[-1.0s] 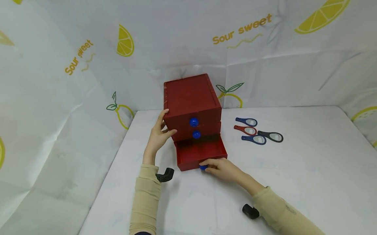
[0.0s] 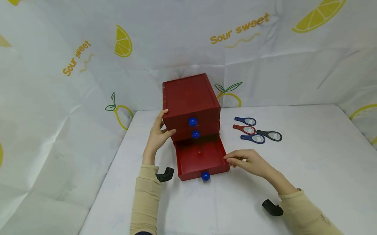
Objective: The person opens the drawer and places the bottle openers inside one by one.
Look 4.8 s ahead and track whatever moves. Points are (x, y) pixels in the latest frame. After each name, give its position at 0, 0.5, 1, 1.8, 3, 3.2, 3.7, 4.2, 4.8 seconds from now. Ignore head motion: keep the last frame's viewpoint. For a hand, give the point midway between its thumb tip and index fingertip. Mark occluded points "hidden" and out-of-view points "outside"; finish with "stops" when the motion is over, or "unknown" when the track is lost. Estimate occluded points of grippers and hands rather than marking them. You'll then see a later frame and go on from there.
blue bottle opener: (253, 138) (253, 138) (252, 137) (253, 142) (199, 149) (196, 153) (194, 157) stops
right hand: (232, 161) (253, 137) (260, 138) (262, 142) (208, 152) (204, 155) (201, 157) (200, 158) (206, 150)

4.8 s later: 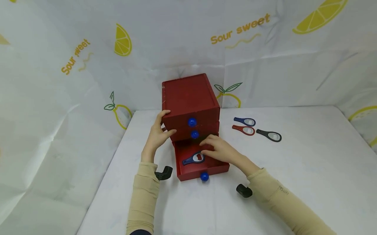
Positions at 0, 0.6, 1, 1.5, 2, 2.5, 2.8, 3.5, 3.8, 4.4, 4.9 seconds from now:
black bottle opener: (270, 135) (270, 135) (270, 135) (270, 135) (271, 137) (264, 136) (249, 136) (207, 149) (198, 154) (196, 157) (194, 157)
right hand: (206, 150) (246, 134) (277, 129) (280, 136) (282, 140) (275, 140) (260, 141) (216, 151) (207, 156) (204, 158) (203, 158)

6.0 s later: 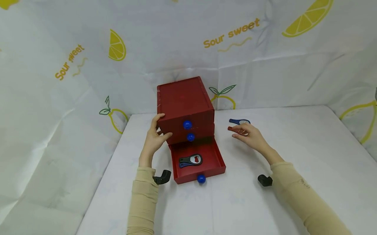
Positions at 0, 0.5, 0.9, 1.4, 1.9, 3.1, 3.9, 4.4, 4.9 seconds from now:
red bottle opener: (237, 130) (240, 131) (240, 131) (241, 133) (242, 133) (199, 153) (195, 160) stops
right hand: (238, 133) (247, 132) (250, 132) (252, 135) (253, 134) (210, 154) (205, 159) (204, 158) (205, 155)

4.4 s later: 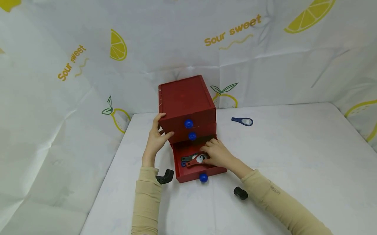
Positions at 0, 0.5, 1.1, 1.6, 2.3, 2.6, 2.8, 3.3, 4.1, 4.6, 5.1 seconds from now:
blue bottle opener: (243, 121) (243, 121) (243, 121) (243, 121) (242, 121) (242, 121) (241, 122) (241, 124) (243, 128) (220, 140) (202, 152)
right hand: (206, 157) (207, 155) (231, 133) (245, 121) (253, 123) (253, 123) (253, 124) (254, 125) (256, 130) (233, 141) (215, 153)

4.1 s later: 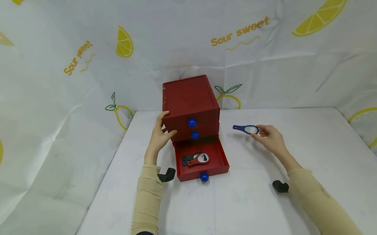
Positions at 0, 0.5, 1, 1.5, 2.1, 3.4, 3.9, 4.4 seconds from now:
red drawer with blue knob: (201, 160) (201, 160) (201, 160) (201, 160) (201, 160) (201, 160) (201, 158) (197, 150)
blue bottle opener: (246, 129) (223, 140) (205, 152) (201, 156) (207, 160) stops
right hand: (259, 132) (236, 142) (218, 153) (213, 155) (213, 155) (208, 181) (207, 177) (202, 158)

